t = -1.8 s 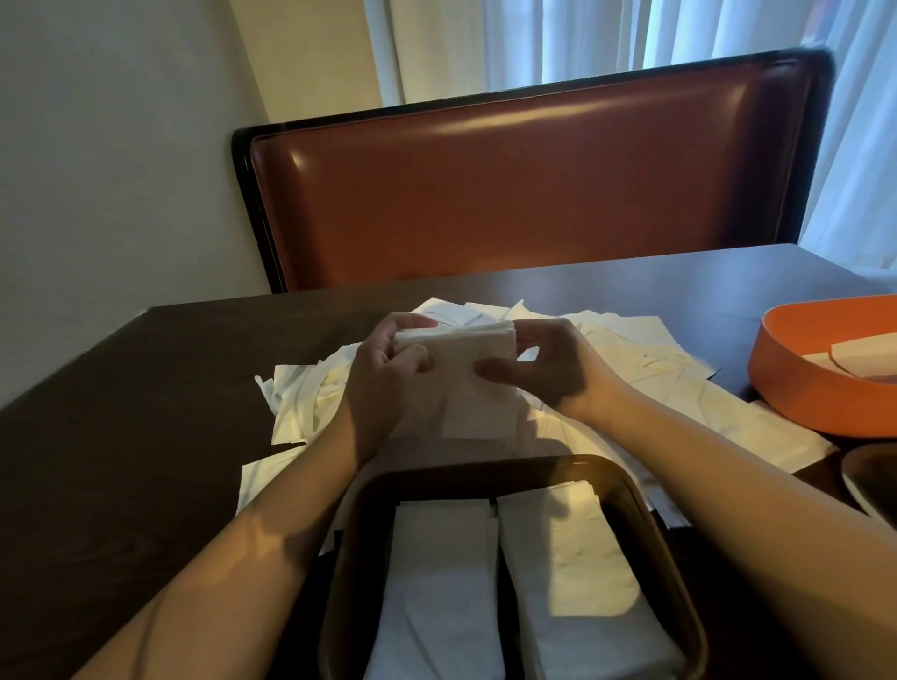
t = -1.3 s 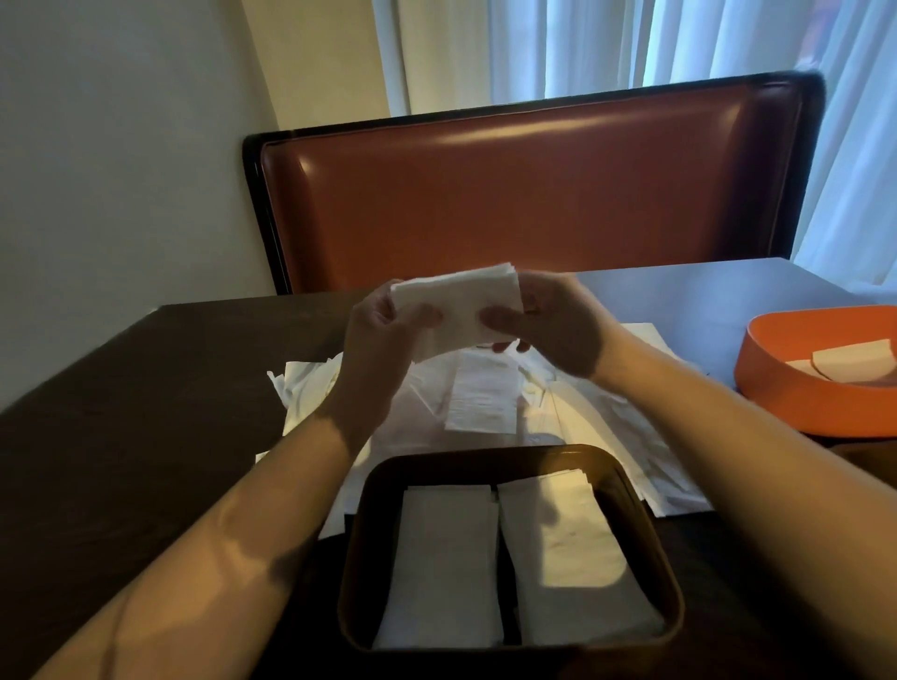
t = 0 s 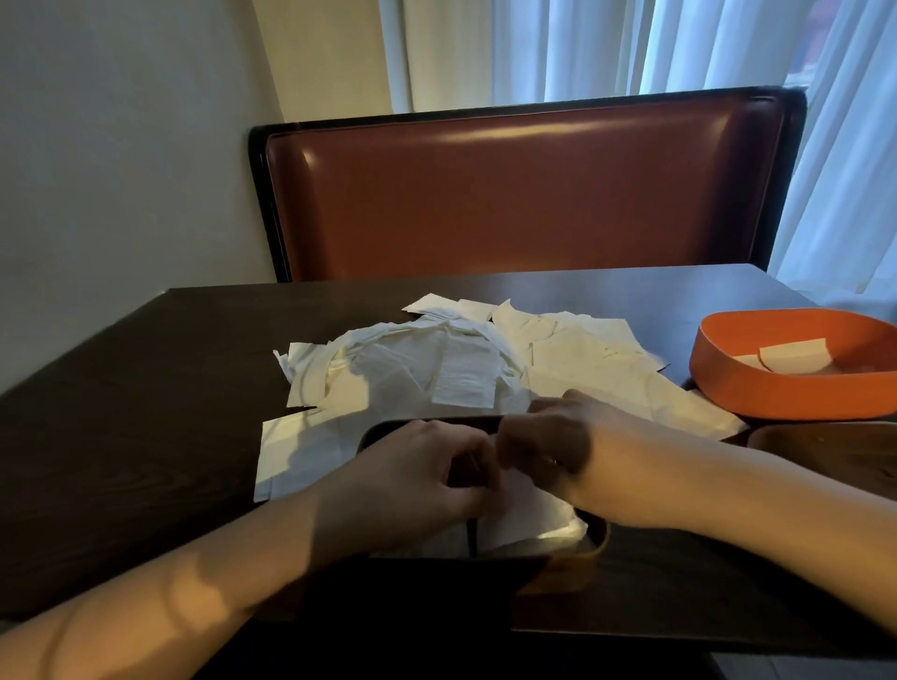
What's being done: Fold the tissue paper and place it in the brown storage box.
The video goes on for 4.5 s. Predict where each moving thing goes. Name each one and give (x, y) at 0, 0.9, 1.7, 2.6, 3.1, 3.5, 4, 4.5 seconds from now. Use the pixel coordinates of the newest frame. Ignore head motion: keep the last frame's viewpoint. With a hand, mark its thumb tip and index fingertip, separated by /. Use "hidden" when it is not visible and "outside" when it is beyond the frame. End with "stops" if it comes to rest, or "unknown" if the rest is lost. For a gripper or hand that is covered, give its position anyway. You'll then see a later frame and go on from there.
stack of folded white tissues: (467, 372) (465, 380) (408, 332) (407, 349) (436, 334) (446, 347) stops
folded white tissue: hidden hidden (503, 334) (488, 324) (438, 362) (444, 355) (447, 352) (449, 348)
left hand: (503, 498)/(508, 489) (459, 404)/(474, 372) (381, 304)/(399, 308) (388, 305)/(401, 311) (406, 308)/(421, 299) (427, 310)/(451, 312) (435, 320)/(451, 313) (442, 327)/(450, 312)
right hand: (511, 463)/(505, 471) (488, 363)/(492, 362) (520, 306)/(517, 324) (491, 330)/(489, 318) (450, 337)/(458, 336) (455, 330)/(466, 334) (462, 321)/(467, 320) (476, 304)/(471, 310)

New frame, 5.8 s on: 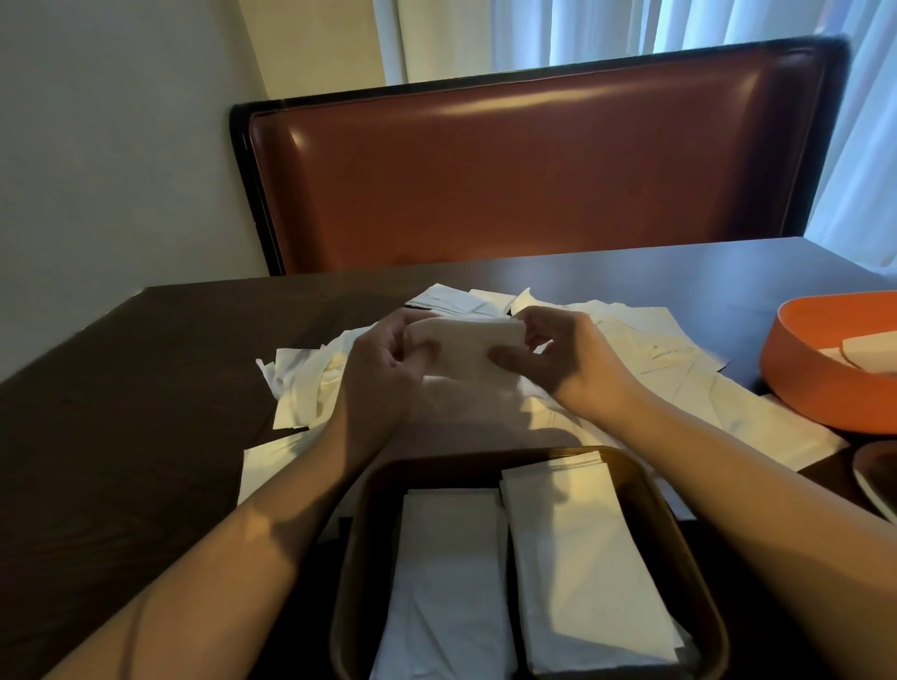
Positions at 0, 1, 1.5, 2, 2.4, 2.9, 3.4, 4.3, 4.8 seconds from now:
stack of folded white tissues: (464, 349) (421, 334) (445, 287) (465, 325) (447, 323) (474, 337) (471, 336) (494, 345) (464, 334)
pair of folded white tissues: hidden hidden (593, 341) (597, 326) (585, 278) (505, 360) (501, 355) (503, 345) hidden
left hand: (428, 340)/(444, 320) (431, 327)/(451, 329) (468, 270)/(472, 275) (479, 308)/(506, 301) (462, 301)/(485, 301) (458, 289)/(537, 337) (490, 334)/(510, 337) (451, 290)/(542, 333) (476, 299)/(512, 310)
right hand: (490, 349)/(495, 345) (603, 291)/(602, 294) (592, 324)/(618, 334) (596, 328)/(613, 334) (609, 257)/(590, 253) (503, 329)/(510, 335) (506, 319)/(531, 307) (518, 311)/(525, 318) (542, 301)/(557, 321)

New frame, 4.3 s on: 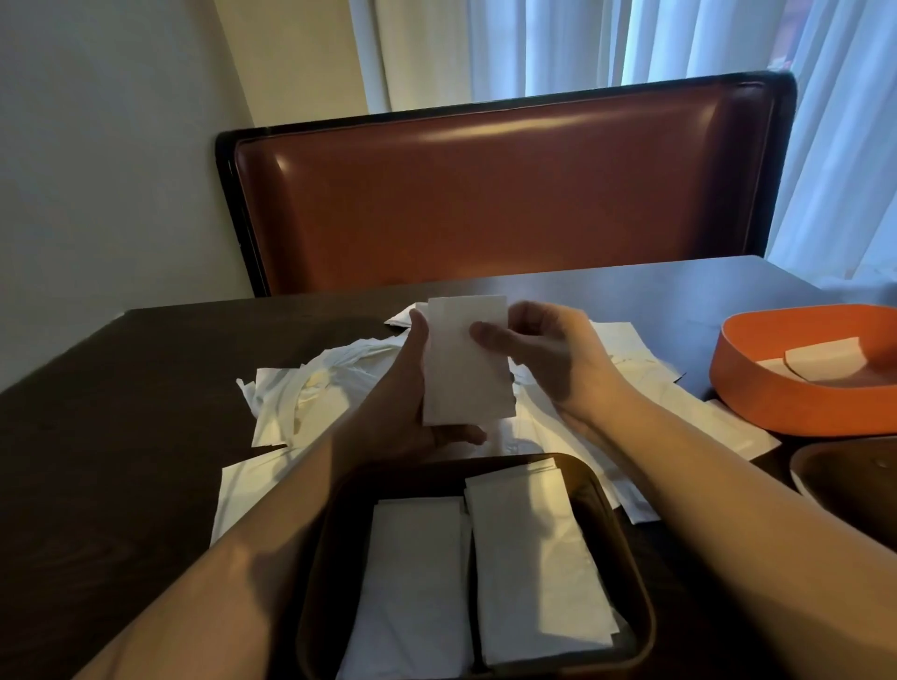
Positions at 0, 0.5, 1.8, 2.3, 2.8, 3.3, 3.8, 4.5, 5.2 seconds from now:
stack of folded white tissues: (460, 360) (432, 351) (432, 355) (453, 369) (461, 360) (438, 344) (442, 326) (449, 360) (439, 457)
folded white tissue: hidden hidden (511, 366) (474, 376) (468, 366) hidden hidden hidden hidden
left hand: (418, 310)/(504, 349) (441, 318)/(478, 327) (424, 311)/(477, 338) (452, 322)/(504, 373) (425, 315)/(500, 357) (434, 320)/(469, 328) (444, 331)/(457, 314) (422, 351)/(434, 332) (412, 477)/(385, 452)
right hand: (480, 329)/(487, 335) (505, 319)/(522, 337) (513, 321)/(498, 313) (485, 321)/(481, 314) (488, 318)/(495, 330) (492, 304)/(485, 321) (455, 365)/(457, 355) (479, 362)/(477, 347) (466, 402)/(468, 417)

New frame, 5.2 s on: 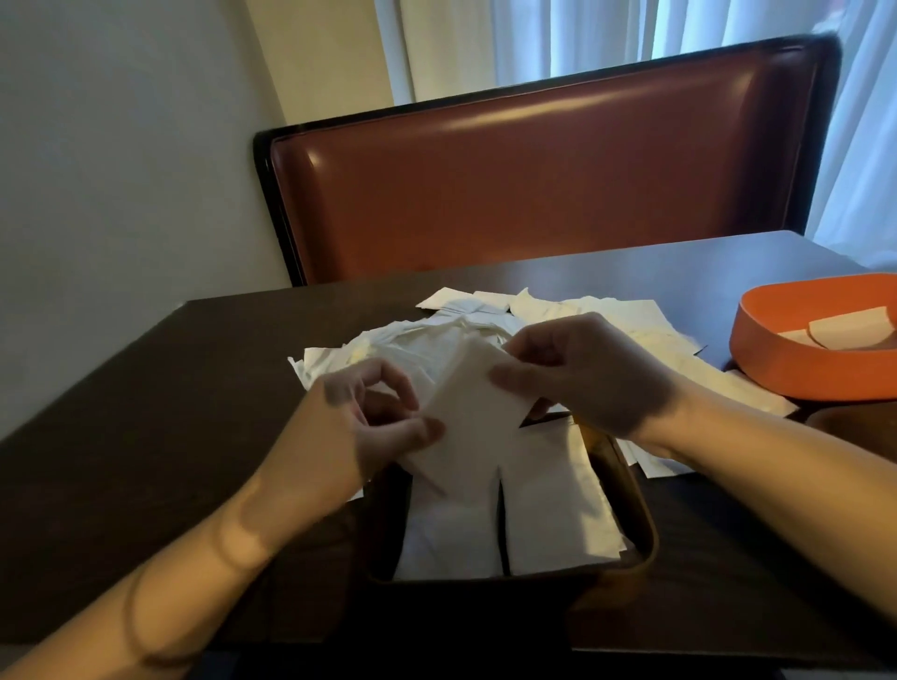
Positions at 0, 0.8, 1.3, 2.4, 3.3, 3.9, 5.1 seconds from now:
stack of folded white tissues: (469, 416) (447, 515) stops
folded white tissue: hidden hidden (418, 400) (424, 371) (429, 369) (428, 350) (429, 339)
folded white tissue: hidden hidden hidden hidden (490, 376) (496, 360) (492, 352)
left hand: (447, 430)/(423, 410) (430, 505)/(430, 480) (415, 348)/(409, 342) (427, 342)/(423, 338) (413, 349)/(415, 353) (418, 327)/(423, 331) (411, 316)/(413, 324)
right hand: (493, 367)/(494, 381) (448, 423)/(440, 425) (492, 308)/(487, 323) (474, 342)/(496, 350) (478, 350)/(488, 363) (483, 344)/(503, 363) (489, 324)/(498, 329)

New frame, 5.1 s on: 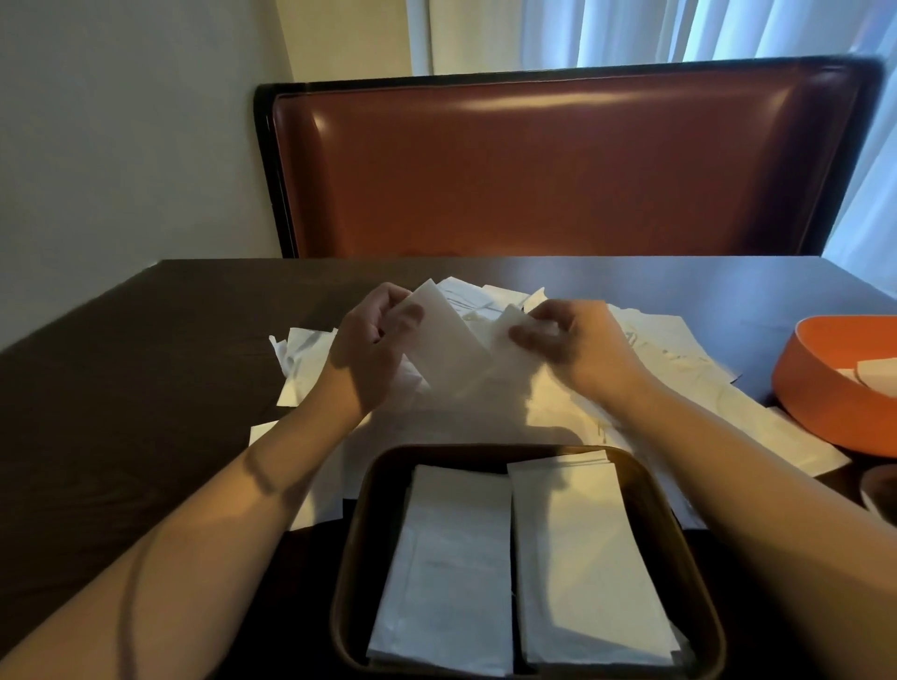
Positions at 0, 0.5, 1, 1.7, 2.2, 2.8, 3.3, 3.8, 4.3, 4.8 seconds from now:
folded white tissue: (440, 336) (426, 316) (420, 313) (447, 320) (470, 355) (423, 298) (452, 315) (445, 316) (453, 330) (450, 326)
folded white tissue: (507, 358) (524, 360) (547, 363) (495, 386) (478, 365) (425, 301) (454, 319) hidden hidden hidden
folded white tissue: hidden hidden (500, 346) (500, 346) (500, 346) (500, 346) (484, 340) (467, 334) (463, 347) (461, 335)
left hand: (421, 306)/(421, 316) (411, 301)/(409, 296) (402, 292)/(408, 278) (417, 288)/(443, 330) (441, 282)/(466, 327) (433, 295)/(441, 292) (433, 300)/(463, 309) (446, 304)/(478, 311) (442, 298)/(479, 308) (413, 288)/(457, 294)
right hand: (508, 325)/(516, 332) (534, 314)/(528, 316) (552, 337)/(539, 339) (484, 320)/(484, 321) (478, 308)/(479, 301) (541, 278)/(537, 296) (481, 319)/(479, 301) (476, 326)/(495, 322) (482, 323)/(487, 291) (491, 294)/(490, 304)

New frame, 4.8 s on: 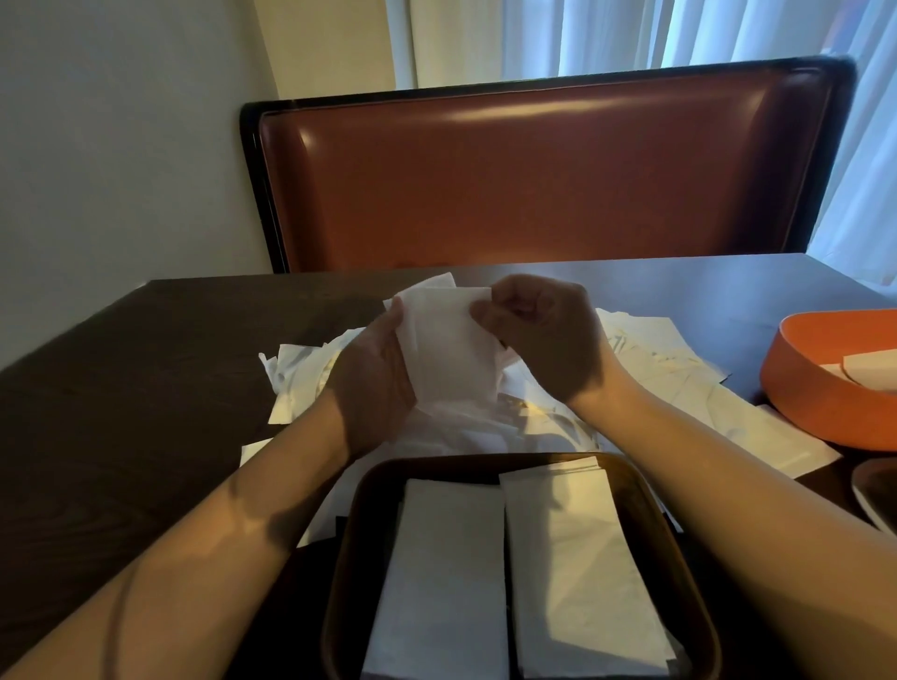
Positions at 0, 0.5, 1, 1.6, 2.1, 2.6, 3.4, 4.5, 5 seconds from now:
folded white tissue: (437, 336) (443, 352) (429, 357) (448, 360) (441, 364) (437, 361) (421, 360) (444, 357) (450, 361)
folded white tissue: (450, 345) (455, 345) (452, 331) (463, 329) (456, 331) (455, 326) (436, 326) (447, 355) (453, 360)
left hand: (399, 300)/(444, 305) (418, 300)/(459, 324) (416, 301)/(431, 315) (428, 309)/(479, 330) (419, 305)/(461, 317) (416, 298)/(452, 313) (403, 292)/(437, 308) (414, 301)/(462, 306) (393, 284)/(469, 294)
right hand: (476, 304)/(476, 314) (452, 337)/(452, 328) (512, 276)/(501, 284) (431, 372)/(455, 345) (476, 336)/(489, 336) (463, 326)/(466, 338) (468, 376)/(486, 359) (469, 322)/(479, 328) (464, 314)/(461, 323)

